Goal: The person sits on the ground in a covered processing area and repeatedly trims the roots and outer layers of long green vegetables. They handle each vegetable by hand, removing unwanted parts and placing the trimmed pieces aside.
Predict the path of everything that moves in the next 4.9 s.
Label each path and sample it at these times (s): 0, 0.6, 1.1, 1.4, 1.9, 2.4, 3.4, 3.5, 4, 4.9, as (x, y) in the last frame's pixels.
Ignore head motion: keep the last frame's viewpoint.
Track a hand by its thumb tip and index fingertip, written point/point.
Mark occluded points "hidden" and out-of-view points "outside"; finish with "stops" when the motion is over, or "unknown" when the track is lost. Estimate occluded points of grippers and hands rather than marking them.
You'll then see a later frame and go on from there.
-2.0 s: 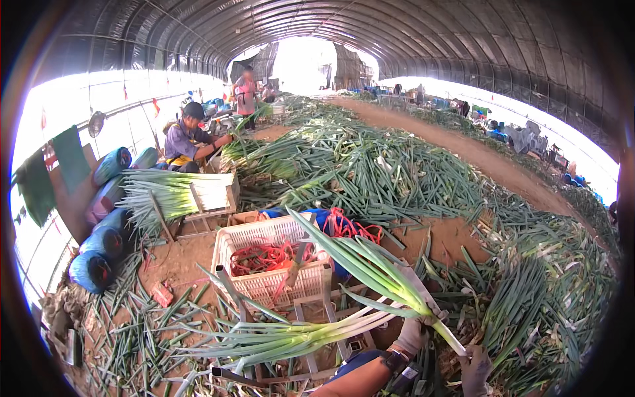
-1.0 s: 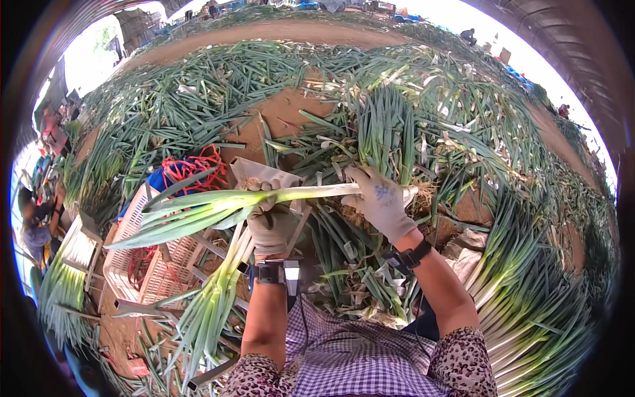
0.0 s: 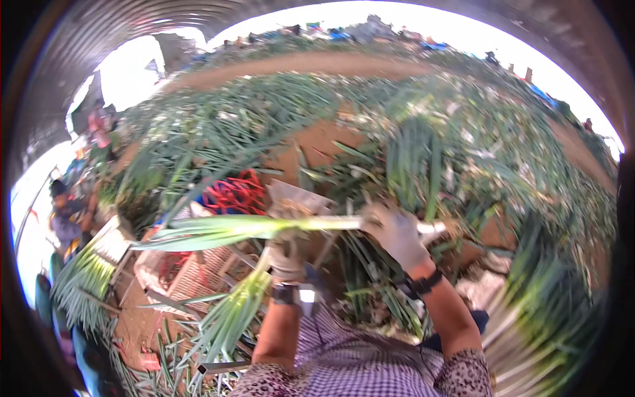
long green onion with curved white stalk: (288, 225) (280, 232) (287, 232) (291, 212) (288, 216) (285, 216) (305, 213) (302, 212) (296, 218) (383, 215)
left hand: (304, 234)/(294, 225) (297, 229)/(293, 236) (299, 232)/(290, 231) (305, 215)/(295, 206) (300, 216)/(294, 213) (297, 216)/(291, 215) (291, 215)/(283, 214) (287, 216)/(279, 215) (278, 220)/(270, 217) (361, 237)/(366, 218)
right hand: (365, 225)/(368, 214) (359, 233)/(363, 227) (367, 225)/(368, 223) (384, 213)/(387, 210) (375, 226)/(380, 215) (453, 212)/(455, 210) (507, 208)/(504, 210) (498, 210)/(497, 211) (498, 202)/(499, 205) (423, 214)/(410, 200)

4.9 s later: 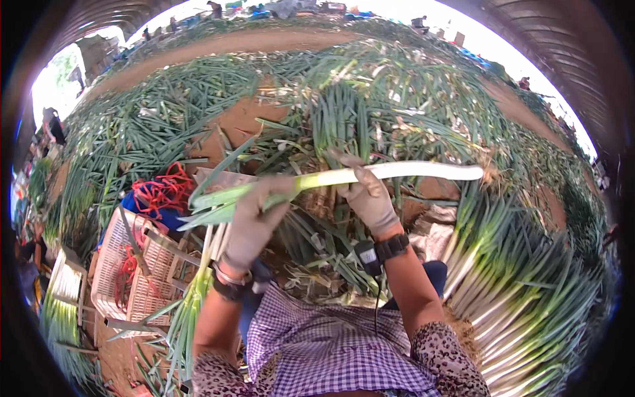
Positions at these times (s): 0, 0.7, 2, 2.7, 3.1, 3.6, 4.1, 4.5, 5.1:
long green onion with curved white stalk: (313, 181) (344, 194) (338, 205) (343, 253) (344, 255) (348, 250) (355, 254) (342, 231) (274, 195)
left hand: (293, 207)/(295, 187) (325, 216)/(322, 210) (327, 204)/(333, 197) (351, 255)/(350, 252) (354, 254)/(355, 251) (353, 252)/(355, 249) (347, 255)/(349, 250) (331, 232)/(335, 225) (254, 202)/(257, 194)
right hand: (357, 173)/(340, 160) (411, 167)/(417, 161) (349, 173)/(353, 155) (363, 237)/(365, 221) (402, 226)/(407, 218) (421, 227)/(426, 216) (418, 250)/(418, 251) (485, 209)/(483, 210) (450, 172)/(446, 168)

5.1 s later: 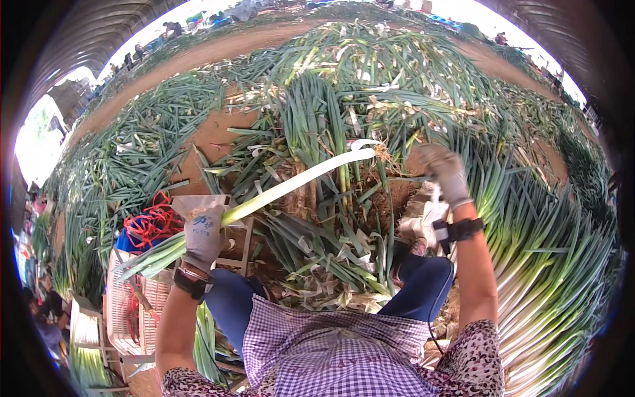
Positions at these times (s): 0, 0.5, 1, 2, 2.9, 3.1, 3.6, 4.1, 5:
long green onion with curved white stalk: (238, 213) (211, 218) (110, 188) (434, 136) hidden hidden hidden hidden hidden
long green onion with roots: (342, 164) (342, 164) (342, 164) (342, 164) (342, 164) (342, 164) (346, 170) (335, 161) (261, 187)
left hand: (220, 226)/(220, 217) (204, 232)/(198, 220) (126, 205)/(124, 202) (427, 125)/(438, 121) (320, 252)/(323, 247) (325, 256)/(330, 251) (317, 263)/(320, 255) (318, 246)/(320, 241) (254, 195)/(255, 183)
right hand: (426, 150)/(422, 146) (400, 104)/(404, 109) (310, 230)/(306, 220) (457, 258)/(465, 247) (442, 219)/(445, 215) (368, 205)/(367, 204) (338, 231)/(345, 233) (347, 220)/(344, 225) (259, 208)/(262, 195)

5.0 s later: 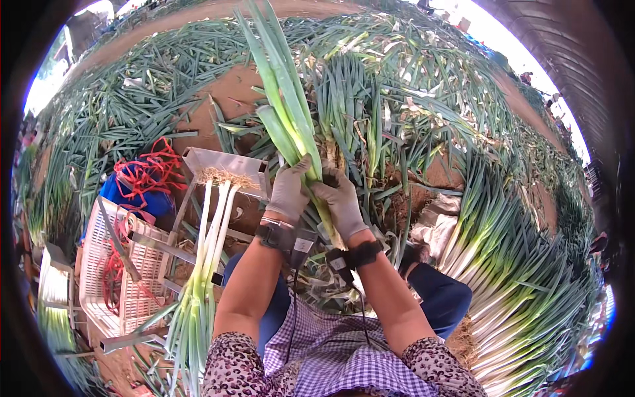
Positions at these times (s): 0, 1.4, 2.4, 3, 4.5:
long green onion with roots: (310, 164) (333, 164) (296, 162) (277, 148) (273, 147)
left hand: (307, 171)/(308, 158) (326, 170)/(327, 157) (282, 165)/(280, 163) (280, 141)/(278, 138) (250, 124)/(268, 108)
right hand: (312, 188)/(316, 174) (338, 196)/(334, 186) (324, 234)/(322, 229) (323, 212)/(318, 185) (342, 244)/(341, 232)

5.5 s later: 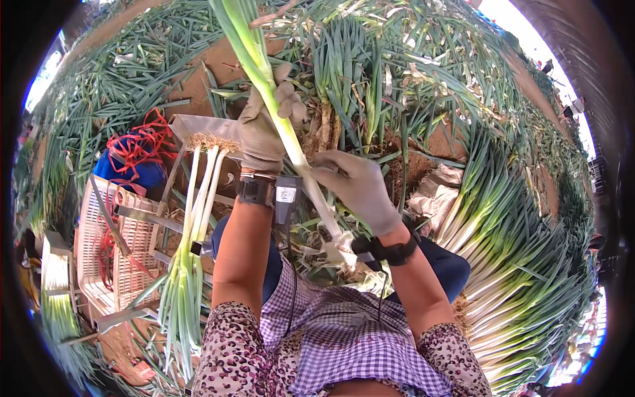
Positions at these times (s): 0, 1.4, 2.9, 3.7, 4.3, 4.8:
long green onion with roots: (280, 119) (265, 121) (300, 125) (377, 194) (78, 253) (188, 247)
left hand: (249, 85)/(282, 68) (233, 89)/(264, 70) (286, 115)/(289, 115) (380, 204)/(387, 180) (81, 251)/(70, 240) (165, 214)/(154, 195)
right hand: (321, 172)/(319, 165) (373, 234)/(367, 228) (379, 189)/(367, 177) (451, 205)/(440, 187) (411, 165)/(401, 143) (363, 206)/(358, 204)

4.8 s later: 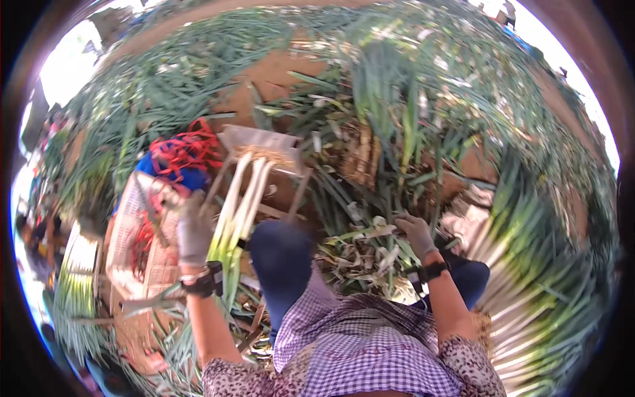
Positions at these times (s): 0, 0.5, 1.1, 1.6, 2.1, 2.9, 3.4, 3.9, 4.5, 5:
thick leafy green onion: (407, 149) (407, 149) (405, 145) (416, 136) (347, 143) (338, 126) (344, 136) (349, 139) (341, 136) (320, 126)
left hand: (212, 209)/(203, 192) (373, 205)/(375, 187) (372, 205)/(375, 190) (376, 189)/(377, 177) (345, 139)/(348, 137) (334, 120)/(344, 122) (350, 122)/(357, 127) (347, 120)/(357, 124) (342, 117)/(350, 121) (321, 108)/(326, 110)
right hand: (398, 220)/(393, 219) (382, 196)/(381, 194) (390, 197)/(387, 199) (395, 206)/(394, 207) (391, 215)/(387, 206) (389, 246)/(393, 234) (366, 197)/(370, 182) (378, 170)/(380, 166) (416, 210)/(411, 211) (383, 219)/(384, 206)

